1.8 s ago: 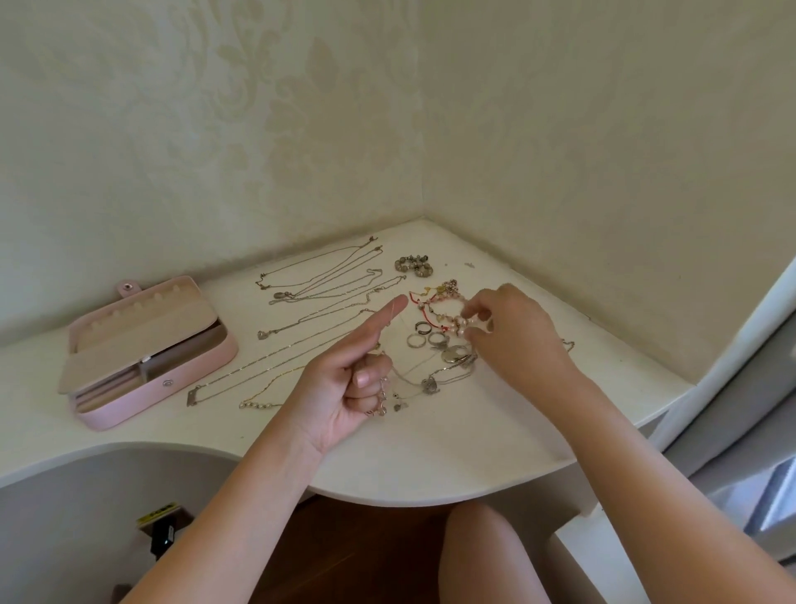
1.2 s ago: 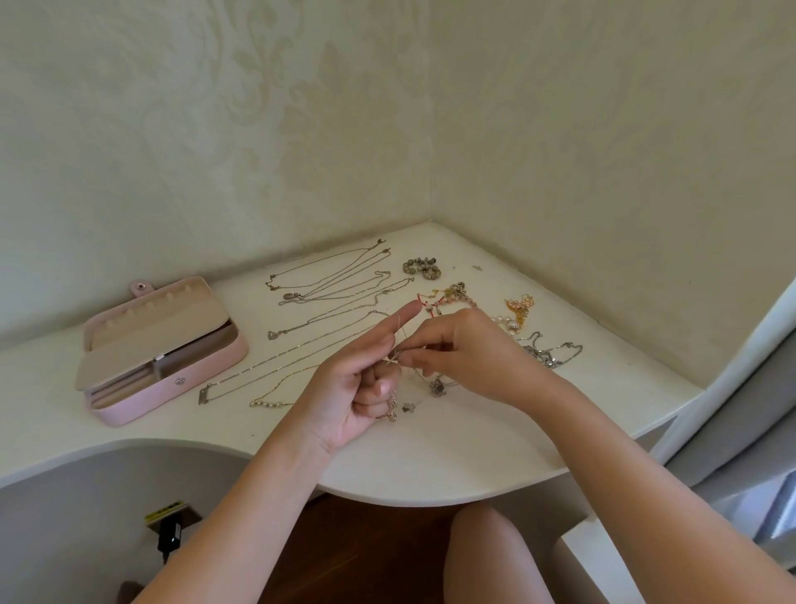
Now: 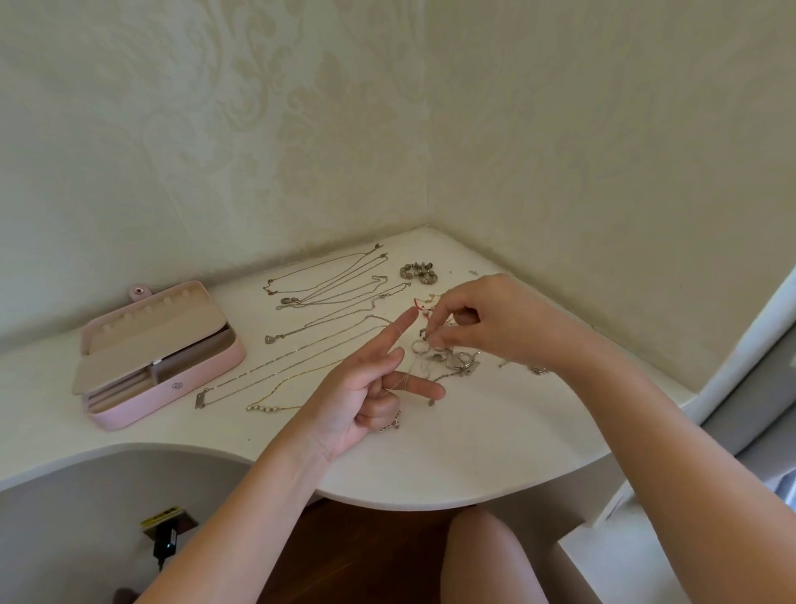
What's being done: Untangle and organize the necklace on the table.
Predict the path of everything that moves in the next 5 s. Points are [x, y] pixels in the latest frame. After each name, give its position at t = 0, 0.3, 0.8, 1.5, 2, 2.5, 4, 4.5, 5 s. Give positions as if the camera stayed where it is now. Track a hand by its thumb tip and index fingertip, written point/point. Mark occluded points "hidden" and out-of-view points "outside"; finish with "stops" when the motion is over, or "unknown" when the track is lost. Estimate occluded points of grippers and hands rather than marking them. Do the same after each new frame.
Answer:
tangled thin silver pendant necklace: [423, 367] [426, 357] [439, 356] [437, 357] [435, 361] [454, 377] [421, 393] [434, 384] [455, 372]
left hand: [406, 352]/[420, 310] [413, 350]/[404, 298] [422, 376]/[421, 312] [443, 420]/[428, 327] [456, 426]/[402, 303] [424, 434]/[375, 295] [423, 472]/[401, 315] [424, 458]/[389, 390] [427, 480]/[399, 337]
right hand: [424, 338]/[428, 337] [436, 297]/[442, 321] [463, 280]/[456, 300] [464, 264]/[461, 278] [450, 262]/[449, 280] [509, 364]/[503, 357] [439, 357]/[428, 355] [467, 324]/[461, 334] [489, 304]/[490, 312]

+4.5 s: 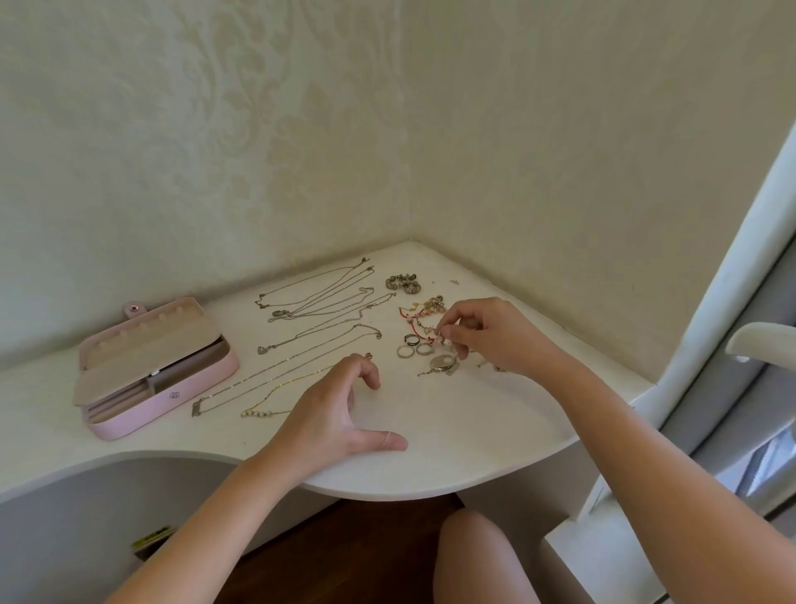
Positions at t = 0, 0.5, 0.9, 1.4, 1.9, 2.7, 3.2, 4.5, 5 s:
tangled thin silver pendant necklace: [417, 384] [436, 372] [423, 381] [410, 378] [433, 356] [424, 352] [433, 352] [424, 350] [442, 358]
left hand: [408, 450]/[375, 390] [410, 468]/[383, 341] [410, 465]/[370, 331] [401, 429]/[390, 389] [435, 345]/[440, 346] [419, 338]/[428, 346] [429, 343]/[435, 354] [381, 316]/[389, 324] [386, 321]/[381, 321]
right hand: [445, 327]/[440, 337] [466, 309]/[467, 316] [442, 311]/[464, 334] [416, 275]/[465, 312] [408, 281]/[460, 323] [421, 354]/[425, 347] [433, 347]/[432, 347] [467, 304]/[463, 326] [482, 276]/[466, 268]

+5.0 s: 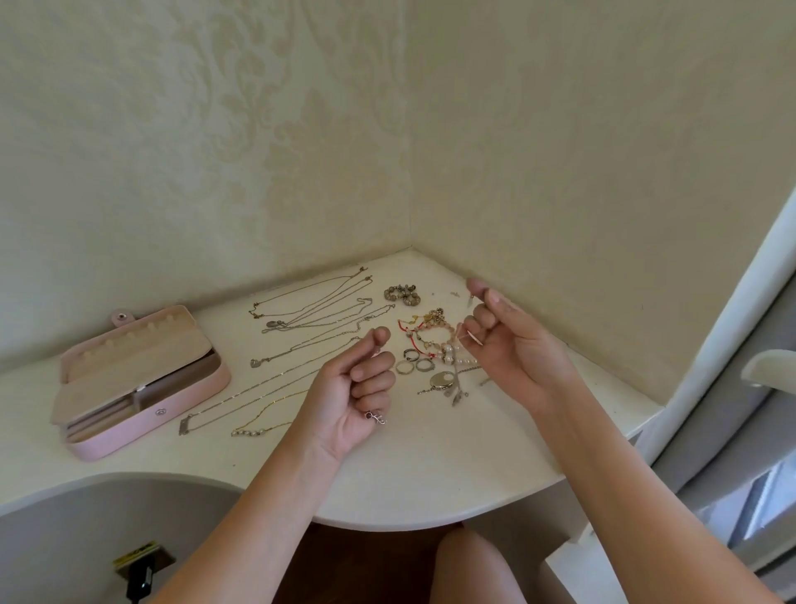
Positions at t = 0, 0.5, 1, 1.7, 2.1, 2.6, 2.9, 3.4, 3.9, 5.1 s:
tangled thin silver pendant necklace: [445, 380] [448, 369] [447, 379] [442, 404] [444, 403] [392, 369] [437, 351] [438, 343] [445, 322] [418, 355]
left hand: [388, 341]/[382, 339] [439, 355]/[446, 354] [446, 357]/[446, 360] [408, 377]/[411, 382] [417, 378]/[405, 380] [412, 306]/[385, 313] [432, 294]/[400, 307] [431, 294]/[409, 307] [434, 252]/[418, 268] [378, 313]/[360, 334]
right hand: [487, 294]/[471, 285] [456, 307]/[441, 259] [453, 310]/[437, 261] [455, 329]/[440, 283] [468, 330]/[453, 285] [462, 334]/[460, 333] [439, 342]/[426, 335] [445, 328]/[440, 331] [457, 344]/[463, 354] [450, 316]/[461, 351]

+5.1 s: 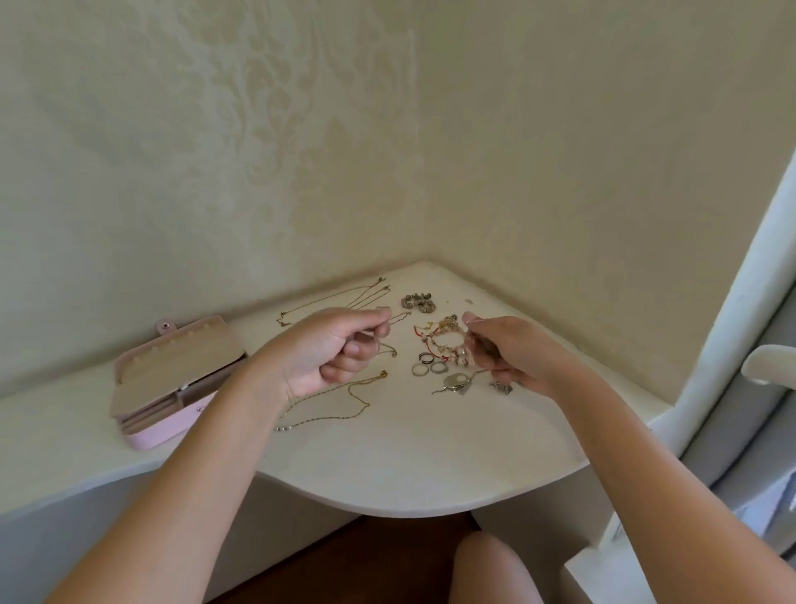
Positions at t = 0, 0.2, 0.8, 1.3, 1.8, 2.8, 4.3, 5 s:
tangled thin silver pendant necklace: [429, 355] [413, 389] [426, 414] [439, 404] [439, 412] [438, 392] [429, 388] [437, 391]
left hand: [392, 316]/[376, 334] [368, 370]/[345, 388] [365, 408]/[351, 422] [357, 397]/[355, 416] [398, 413]/[398, 403] [384, 383]/[389, 370] [428, 390]/[432, 384] [435, 391]/[432, 394]
right hand: [460, 319]/[470, 351] [444, 376]/[463, 386] [471, 376]/[477, 382] [459, 366]/[460, 373] [450, 345]/[453, 357] [481, 380]/[476, 367] [434, 358]/[426, 361] [442, 362]/[438, 354]

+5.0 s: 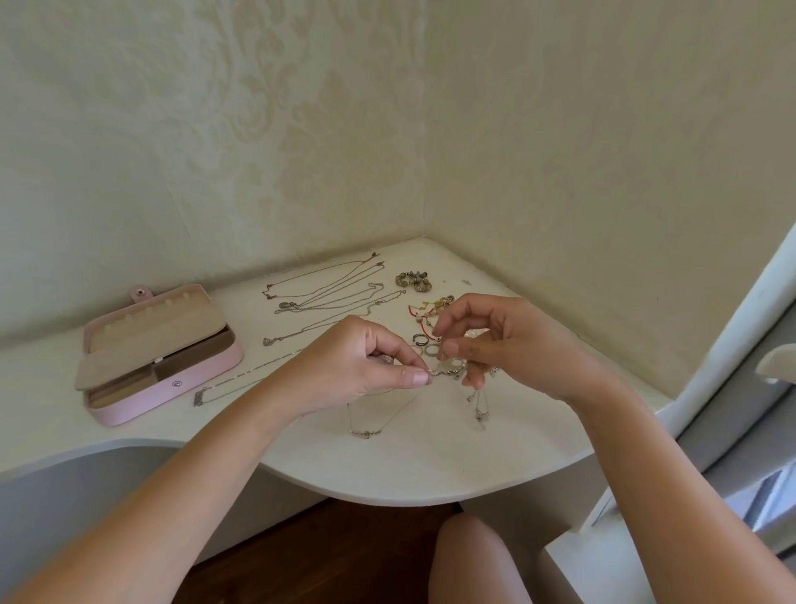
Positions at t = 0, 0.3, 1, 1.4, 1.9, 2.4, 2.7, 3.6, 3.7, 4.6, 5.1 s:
tangled thin silver pendant necklace: [435, 377] [433, 376] [426, 374] [423, 371] [424, 356] [427, 364] [419, 376] [422, 376] [428, 376] [422, 376] [423, 364]
left hand: [434, 377]/[430, 380] [412, 355]/[410, 367] [412, 350]/[408, 363] [411, 348]/[407, 362] [415, 350]/[418, 369] [433, 350]/[379, 364] [421, 331]/[372, 362] [415, 325]/[372, 388] [413, 327]/[376, 391] [404, 306]/[407, 396] [413, 325]/[411, 354]
right hand: [441, 347]/[438, 337] [448, 359]/[454, 357] [435, 362]/[423, 369] [431, 343]/[431, 348] [453, 316]/[436, 326] [464, 329]/[462, 336] [454, 335]/[444, 344] [450, 325]/[458, 337] [456, 325]/[462, 338] [453, 322]/[447, 335] [492, 305]/[481, 316]

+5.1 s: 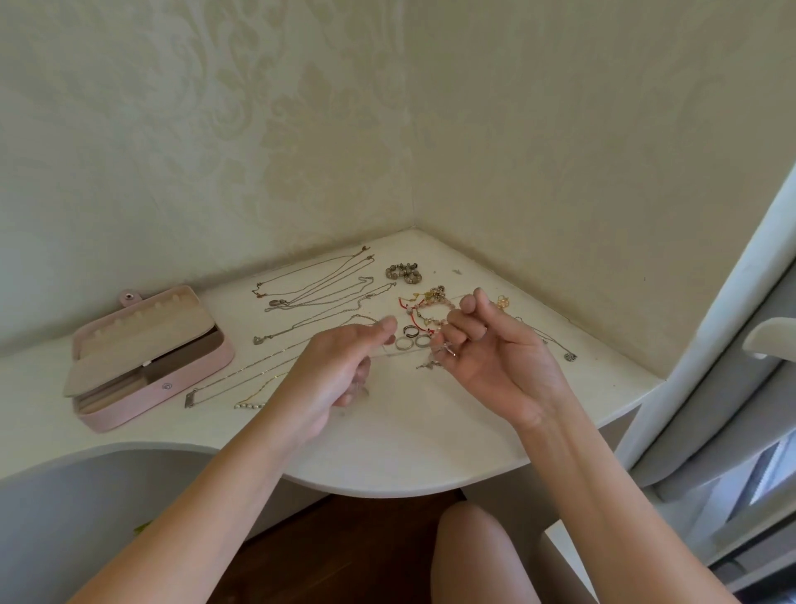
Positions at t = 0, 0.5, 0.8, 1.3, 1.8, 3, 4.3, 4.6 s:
tangled thin silver pendant necklace: [408, 355] [432, 381] [441, 375] [447, 383] [444, 386] [420, 380] stops
left hand: [397, 316]/[398, 346] [410, 373]/[411, 379] [408, 382]/[410, 381] [424, 374]/[422, 378] [425, 365]/[417, 369] [418, 356]/[416, 367] [410, 353]/[412, 368] [412, 355]/[411, 369]
right hand: [473, 292]/[464, 304] [479, 309]/[462, 314] [475, 315]/[445, 290] [459, 332]/[425, 304] [462, 346]/[433, 307] [416, 384]/[414, 369] [419, 369]/[427, 377] [433, 375]/[438, 380]

